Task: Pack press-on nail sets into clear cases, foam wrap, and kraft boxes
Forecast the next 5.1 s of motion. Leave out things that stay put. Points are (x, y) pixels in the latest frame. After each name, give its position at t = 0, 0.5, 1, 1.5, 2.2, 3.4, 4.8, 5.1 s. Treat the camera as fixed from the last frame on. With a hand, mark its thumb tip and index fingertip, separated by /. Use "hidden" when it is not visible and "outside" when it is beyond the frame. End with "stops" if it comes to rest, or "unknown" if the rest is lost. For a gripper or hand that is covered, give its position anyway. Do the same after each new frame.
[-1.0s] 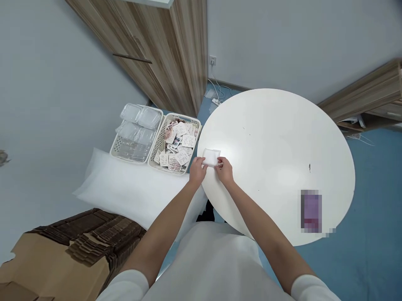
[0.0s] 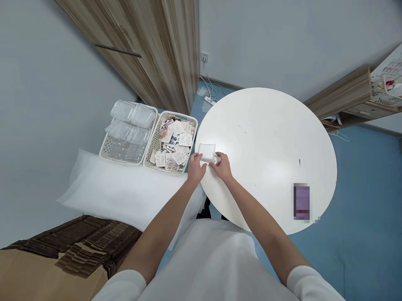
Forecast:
brown kraft mailer box: (38, 278) (38, 278) (38, 278) (38, 278) (69, 266) (38, 280) (264, 183) (259, 180)
left hand: (205, 164)/(203, 155) (208, 167)/(206, 158) (211, 190)/(210, 184) (196, 235)/(196, 228) outside outside (255, 202)/(239, 191) (243, 192)/(241, 189)
right hand: (211, 163)/(216, 154) (218, 169)/(222, 159) (239, 190)/(238, 180) (219, 214)/(215, 207) (99, 283)/(81, 274) outside (306, 213)/(308, 210) (311, 204)/(305, 194)

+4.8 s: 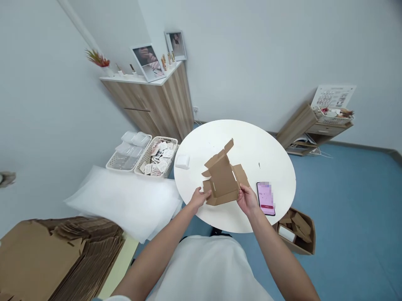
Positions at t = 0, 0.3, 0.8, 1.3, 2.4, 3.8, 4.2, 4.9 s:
brown kraft mailer box: (223, 178) (223, 180) (222, 185) (224, 183) (220, 187) stops
left hand: (211, 190)/(204, 187) (205, 186)/(206, 186) (206, 183)/(205, 181) (212, 198)/(213, 186) (215, 200)/(218, 193) (200, 195)/(199, 187) (199, 192)/(200, 188) (208, 193)/(210, 189)
right hand: (239, 185)/(241, 184) (249, 184)/(248, 179) (241, 199)/(242, 190) (240, 195)/(250, 185) (237, 192)/(232, 182) (225, 202)/(224, 180) (224, 204)/(225, 181) (221, 208)/(222, 183)

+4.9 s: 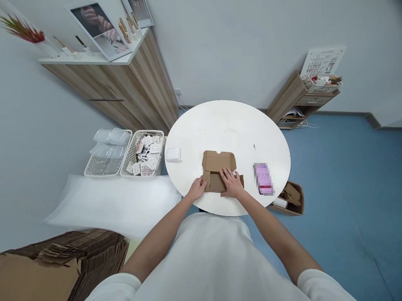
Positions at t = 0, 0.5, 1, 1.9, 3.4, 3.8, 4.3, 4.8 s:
brown kraft mailer box: (218, 176) (217, 178) (215, 178) (218, 175) (217, 172) (219, 172) (226, 166) (227, 165)
left hand: (206, 184)/(208, 179) (203, 180)/(202, 181) (201, 181)/(202, 180) (209, 195)/(208, 169) (205, 185)/(204, 179) (204, 183)/(204, 178) (211, 178)/(213, 172) (213, 179)/(210, 175)
right hand: (221, 196)/(220, 171) (222, 201)/(218, 176) (220, 199)/(219, 175) (235, 186)/(247, 176) (232, 185)/(232, 182) (229, 184)/(233, 180) (241, 178)/(238, 173) (241, 179)/(241, 173)

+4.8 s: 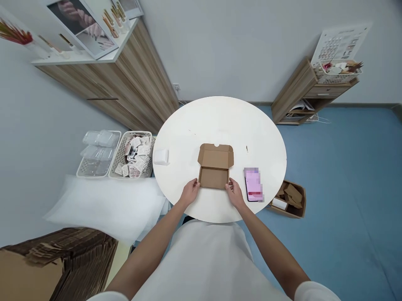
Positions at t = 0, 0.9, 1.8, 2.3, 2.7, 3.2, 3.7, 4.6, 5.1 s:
white foam-wrapped nail case: (161, 156) (163, 157) (170, 164) (200, 174) (214, 176) (216, 174) (217, 176) stops
left hand: (198, 183)/(197, 179) (156, 160)/(151, 155) (158, 168)/(158, 167) (190, 178)/(194, 177) (209, 179)/(209, 176) (208, 178)/(208, 177) (208, 181)/(210, 175) (197, 166)/(199, 168) (190, 151)/(198, 154)
right hand: (227, 184)/(229, 178) (164, 163)/(170, 161) (165, 165)/(171, 165) (201, 181)/(205, 180) (218, 183)/(222, 182) (219, 179)/(221, 178) (220, 181)/(222, 178) (227, 173)/(228, 170) (230, 152)/(225, 157)

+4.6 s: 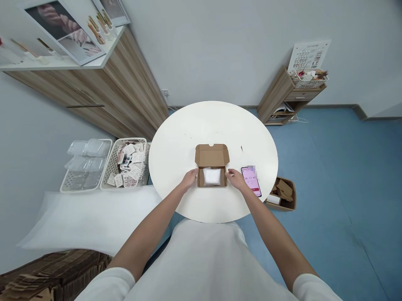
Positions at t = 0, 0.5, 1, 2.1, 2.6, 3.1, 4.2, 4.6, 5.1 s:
brown kraft mailer box: (212, 167) (211, 166) (214, 172) (213, 184) (213, 187) (210, 189) stops
left hand: (197, 168)/(199, 170) (190, 154)/(197, 157) (185, 163)/(199, 162) (192, 181)/(195, 175) (198, 187)/(201, 180) (196, 197)/(196, 182) (195, 191)/(195, 187) (195, 192)/(196, 184) (194, 180)/(195, 185)
right hand: (227, 173)/(227, 170) (229, 152)/(223, 157) (234, 177)/(227, 162) (235, 187)/(231, 174) (229, 189)/(228, 182) (227, 192)/(226, 184) (225, 186)/(223, 181) (225, 189)/(224, 182) (226, 184)/(224, 183)

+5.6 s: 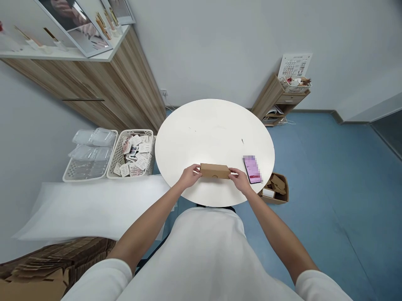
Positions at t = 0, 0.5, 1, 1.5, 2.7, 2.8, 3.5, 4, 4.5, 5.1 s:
brown kraft mailer box: (214, 171) (213, 175) (214, 175) (213, 176) (301, 179) (311, 180) (307, 180) hidden hidden hidden
left hand: (201, 175)/(202, 168) (201, 186)/(202, 182) (204, 178)/(200, 173) (203, 181)/(200, 172) (290, 182)/(287, 167) (300, 182)/(296, 168) (280, 177)/(276, 167) (210, 187)/(209, 181) (175, 192)/(172, 189) (133, 178)/(128, 175)
right hand: (230, 176)/(228, 169) (226, 185)/(226, 182) (228, 177)/(228, 175) (227, 181)/(227, 175) (307, 190)/(308, 188) (315, 191)/(318, 190) (306, 188)/(304, 185) (238, 180)/(236, 178) (193, 180)/(188, 180) (145, 176)/(135, 171)

